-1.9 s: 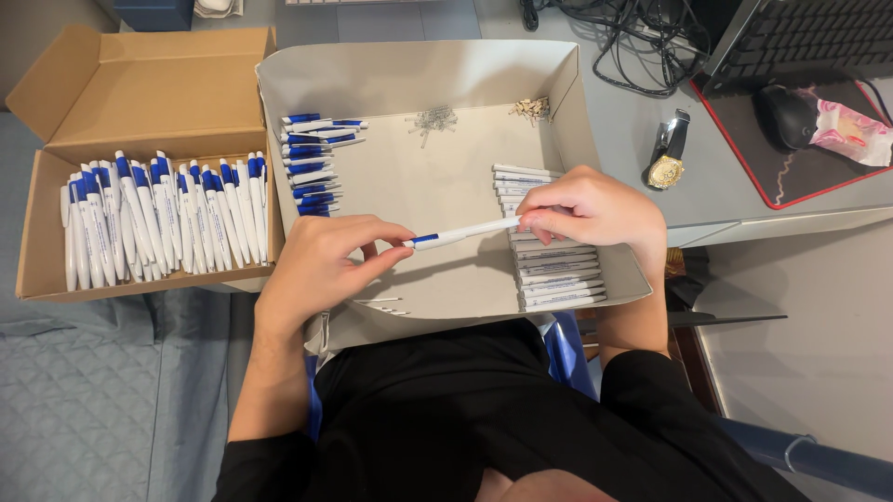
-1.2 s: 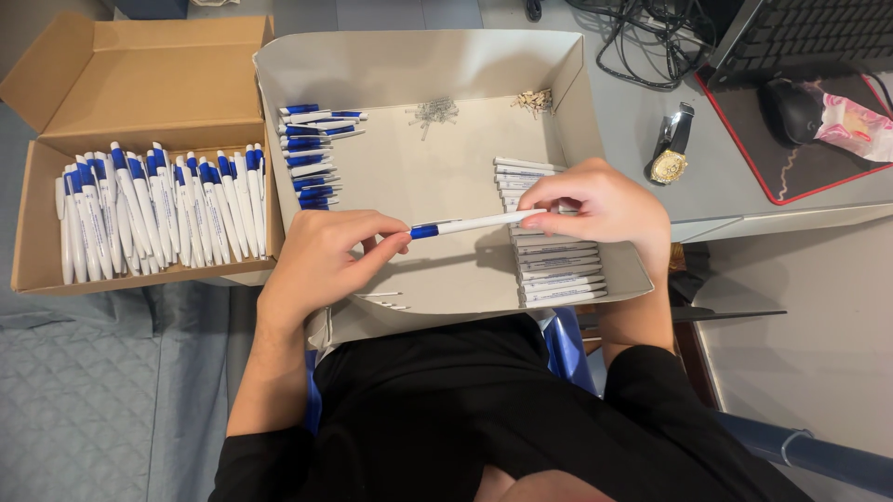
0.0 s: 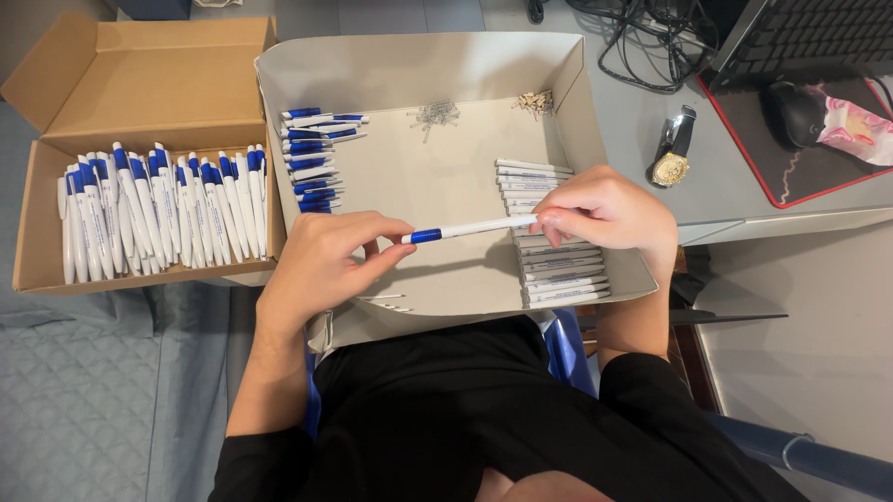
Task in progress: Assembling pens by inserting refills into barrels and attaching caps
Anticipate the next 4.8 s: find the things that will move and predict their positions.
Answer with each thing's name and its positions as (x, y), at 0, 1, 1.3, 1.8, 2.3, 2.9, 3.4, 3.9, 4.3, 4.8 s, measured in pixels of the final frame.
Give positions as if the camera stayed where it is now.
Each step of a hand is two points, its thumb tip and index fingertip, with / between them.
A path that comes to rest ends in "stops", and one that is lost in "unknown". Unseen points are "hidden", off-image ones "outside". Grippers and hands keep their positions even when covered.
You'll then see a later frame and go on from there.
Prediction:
left hand: (401, 242)/(413, 238) (402, 244)/(417, 246) (403, 243)/(412, 253) (411, 256)/(419, 241) (409, 250)/(420, 228) (404, 247)/(416, 237) (406, 246)/(417, 240) (406, 245)/(419, 240) (406, 246)/(419, 239) (412, 256)/(422, 231)
right hand: (539, 214)/(551, 248) (536, 221)/(526, 230) (532, 227)/(522, 228) (535, 221)/(537, 227) (535, 211)/(544, 232) (534, 215)/(551, 244) (530, 221)/(541, 237) (533, 227)/(543, 230) stops

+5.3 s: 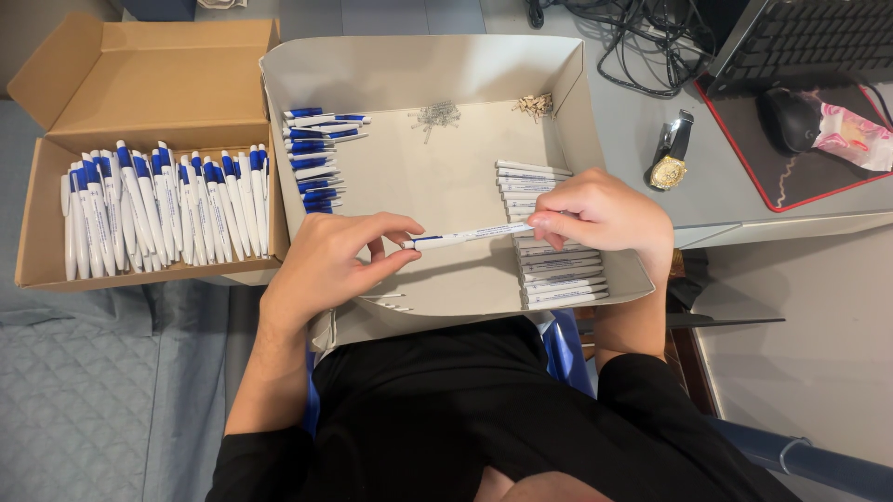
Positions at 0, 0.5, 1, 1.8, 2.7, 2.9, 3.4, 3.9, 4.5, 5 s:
left hand: (407, 251)/(421, 233) (406, 251)/(414, 243) (404, 243)/(417, 246) (404, 230)/(407, 251) (416, 253)/(426, 231) (413, 251)/(425, 232) (417, 246)/(427, 229) (415, 243)/(429, 232) (415, 254)/(424, 228) (416, 256)/(425, 233)

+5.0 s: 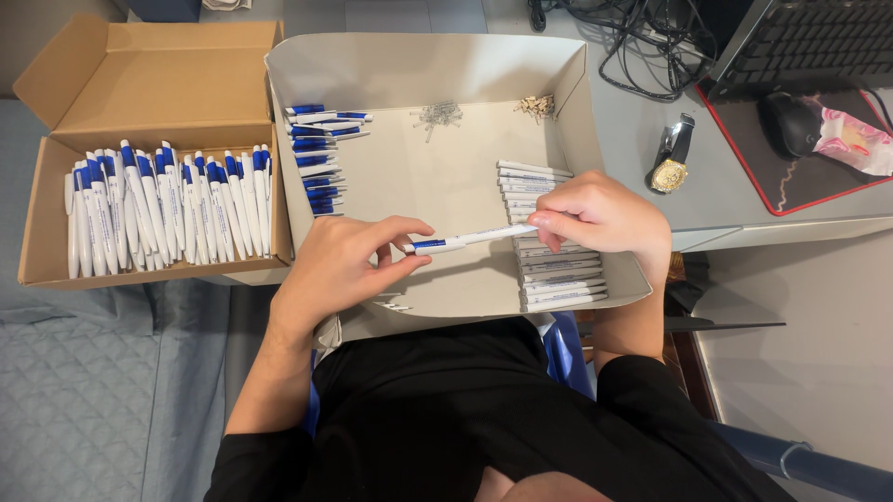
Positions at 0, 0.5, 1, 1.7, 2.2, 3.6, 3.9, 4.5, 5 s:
white pen barrel: (488, 236) (487, 237) (488, 237) (490, 236) (484, 231) (459, 232) (462, 231) (504, 225) (511, 222)
blue and white pen cap with clip: (428, 247) (429, 246) (428, 244) (428, 245) (426, 239) hidden hidden (431, 221) (437, 211)
left hand: (417, 257)/(427, 233) (415, 254)/(425, 244) (418, 252)/(426, 242) (420, 248)/(428, 240) (413, 246)/(425, 234) (452, 242)/(445, 230) (442, 243)/(434, 235) (434, 235)/(442, 222) (417, 229)/(451, 191)
right hand: (534, 215)/(541, 242) (532, 219)/(545, 241) (528, 230)/(548, 234) (526, 232)/(544, 230) (525, 226)/(528, 230) (474, 229)/(431, 199) (472, 227)/(428, 214) (464, 225)/(471, 241) (477, 228)/(481, 241)

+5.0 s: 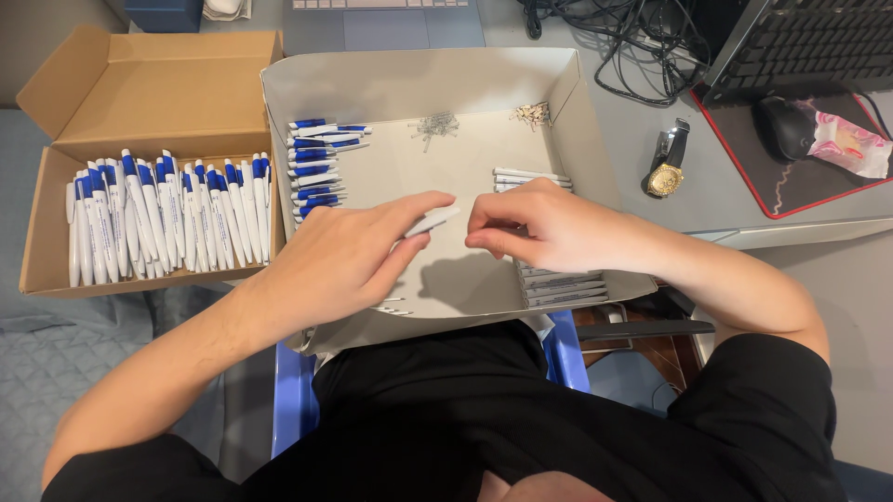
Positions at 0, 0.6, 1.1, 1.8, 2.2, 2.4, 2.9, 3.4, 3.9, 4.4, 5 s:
white pen barrel: (508, 229) hidden hidden hidden (504, 233) (514, 196) (538, 78) (558, 82) (573, 85) (578, 86) (557, 110)
blue and white pen cap with clip: (434, 219) (447, 239) (448, 236) (447, 245) (440, 254) (423, 243) (412, 245) (410, 251) (405, 250) (400, 249) (363, 185)
thin white ink refill: hidden hidden hidden hidden hidden hidden hidden hidden (507, 91) (511, 91) (491, 104)
left hand: (415, 237)/(447, 199) (433, 242)/(453, 230) (439, 244)/(457, 222) (427, 241)/(443, 235) (420, 253)/(422, 245) (398, 247)/(402, 237) (391, 247)/(387, 239) (389, 253)/(383, 248) (387, 254)/(381, 247) (382, 251)/(376, 245) (347, 189)/(339, 186)
right hand: (474, 236)/(478, 248) (480, 243)/(436, 247) (465, 240)/(455, 268) (469, 252)/(457, 265) (469, 258)/(463, 266) (475, 215)/(465, 222) (533, 84)/(518, 88) (536, 78)/(529, 85) (560, 87)/(543, 86) (521, 97)/(546, 88) (505, 110)/(530, 121)

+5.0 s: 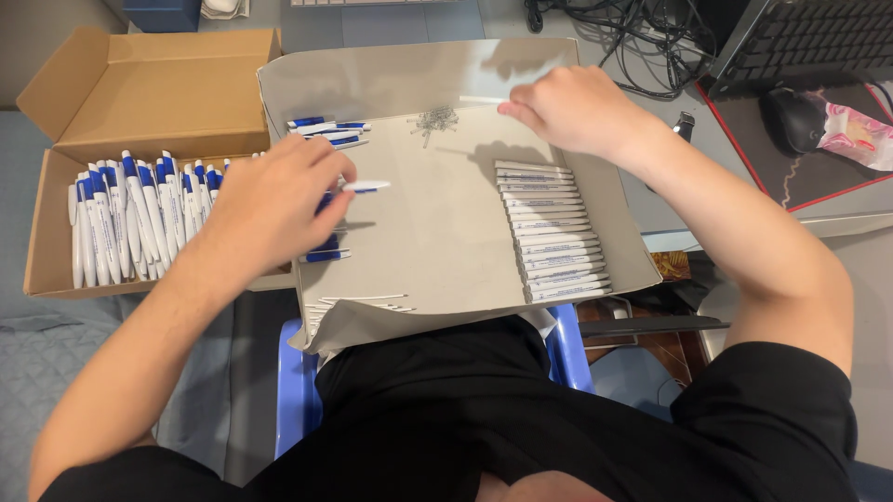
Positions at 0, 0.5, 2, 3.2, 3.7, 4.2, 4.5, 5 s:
white pen barrel: (558, 106) (564, 162) (554, 203) (549, 214) (552, 213) (555, 206) (551, 206) (546, 207)
blue and white pen cap with clip: (361, 185) (317, 134) hidden hidden hidden (350, 144) stops
thin white ink refill: (491, 100) (490, 186) (481, 235) (476, 247) (479, 246) (476, 234) (471, 230) (460, 239)
left hand: (346, 190)/(338, 187) (305, 125)/(305, 133) (341, 142)/(342, 139) (358, 172)/(355, 160) (359, 173)/(354, 156) (418, 294)/(384, 298) (414, 325)/(357, 319) (438, 267)/(420, 244)
right hand: (505, 107)/(531, 118) (504, 193)/(541, 192) (503, 230)/(539, 235) (499, 242)/(517, 249) (502, 239)/(514, 247) (502, 228)/(520, 237) (497, 224)/(515, 234) (489, 230)/(506, 239)

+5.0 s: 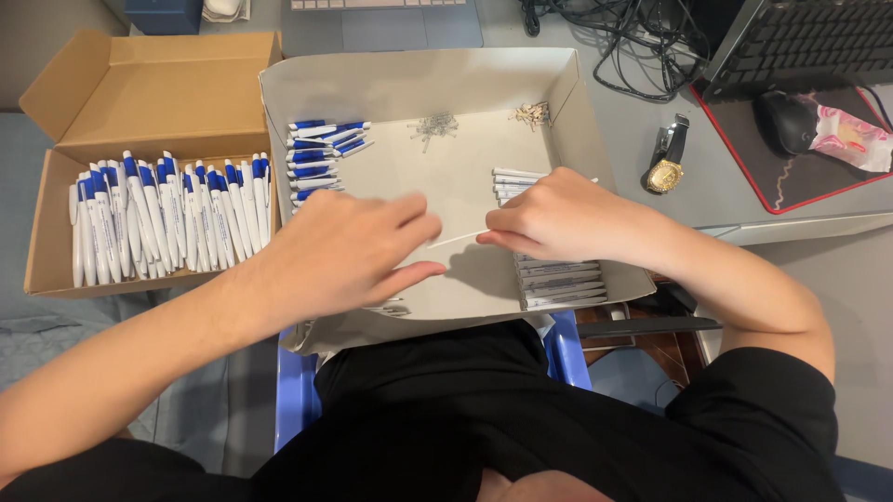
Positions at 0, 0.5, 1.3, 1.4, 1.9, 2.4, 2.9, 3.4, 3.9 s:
white pen barrel: (544, 206) (536, 215) (506, 95) (506, 93) (478, 86) (500, 95) (535, 175) (551, 225) hidden
thin white ink refill: (459, 238) (440, 257) (349, 299) (354, 305) (354, 309) hidden hidden hidden hidden
left hand: (437, 265)/(419, 242) (400, 270)/(382, 276) (324, 277)/(311, 298) (329, 282)/(307, 303) (308, 285)/(316, 300) (314, 289)/(321, 302) (340, 303)/(336, 300) (341, 302)/(336, 302) (344, 292)/(341, 293)
right hand: (487, 229)/(504, 238) (472, 247)/(495, 249) (473, 98)/(479, 112) (456, 106)/(468, 108) (445, 106)/(444, 99) (457, 104)/(473, 106) (505, 183)/(502, 185) (528, 241)/(516, 237) (533, 250)/(531, 245)

